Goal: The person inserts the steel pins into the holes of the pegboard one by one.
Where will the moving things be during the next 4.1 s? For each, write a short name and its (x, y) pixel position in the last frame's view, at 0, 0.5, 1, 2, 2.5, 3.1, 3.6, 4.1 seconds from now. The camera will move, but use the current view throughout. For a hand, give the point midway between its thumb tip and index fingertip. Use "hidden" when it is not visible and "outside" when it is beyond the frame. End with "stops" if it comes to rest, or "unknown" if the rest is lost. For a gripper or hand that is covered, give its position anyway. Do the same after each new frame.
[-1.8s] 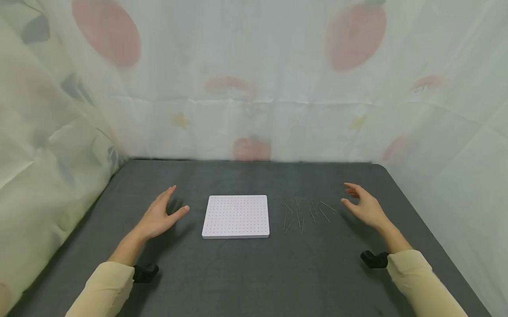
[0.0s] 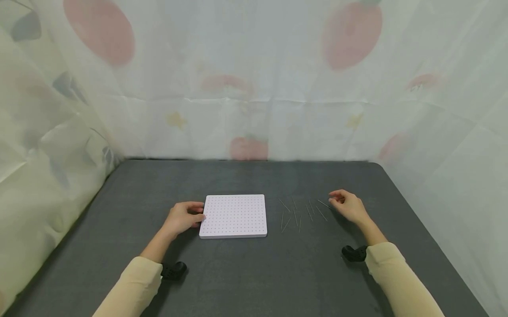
thin steel pin: (325, 204) (325, 204) (324, 203) (322, 203) (321, 203) (321, 202) (316, 196) (301, 189)
right hand: (326, 198) (324, 202) (322, 204) (321, 205) (321, 205) (321, 205) (315, 197) (298, 192)

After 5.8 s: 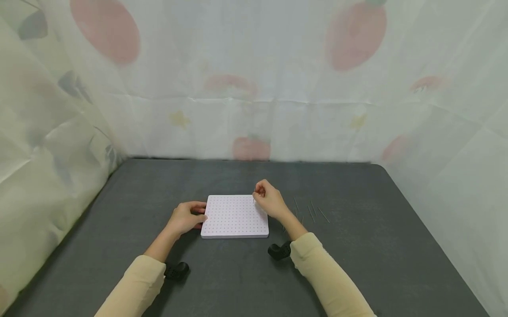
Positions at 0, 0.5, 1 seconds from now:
thin steel pin: (254, 199) (241, 201) (227, 204)
right hand: (249, 193) (236, 198) (221, 199)

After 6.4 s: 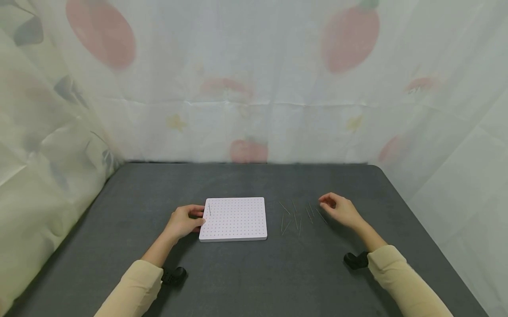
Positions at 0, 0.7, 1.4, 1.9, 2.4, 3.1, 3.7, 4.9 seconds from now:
right hand: (316, 204) (316, 212) (315, 214) (315, 213) (315, 213) (317, 213) (317, 213) (297, 199)

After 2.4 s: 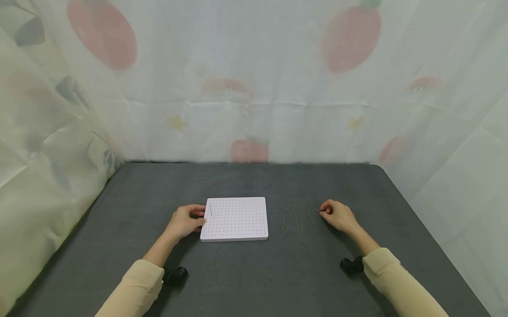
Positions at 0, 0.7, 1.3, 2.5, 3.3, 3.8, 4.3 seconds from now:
thin steel pin: (319, 210) (320, 212) (320, 212) hidden hidden (257, 201) (242, 204)
right hand: (316, 213) (318, 213) (318, 213) (298, 199) (270, 194) (253, 196) (238, 198)

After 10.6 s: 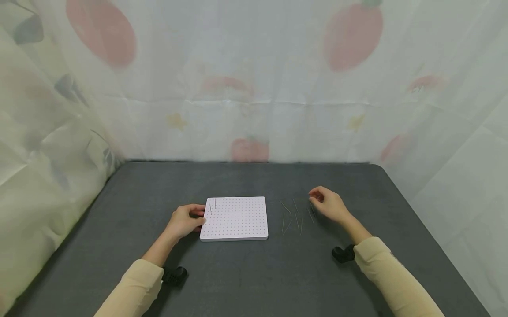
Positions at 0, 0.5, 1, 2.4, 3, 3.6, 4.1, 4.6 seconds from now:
right hand: (305, 198) (308, 205) stops

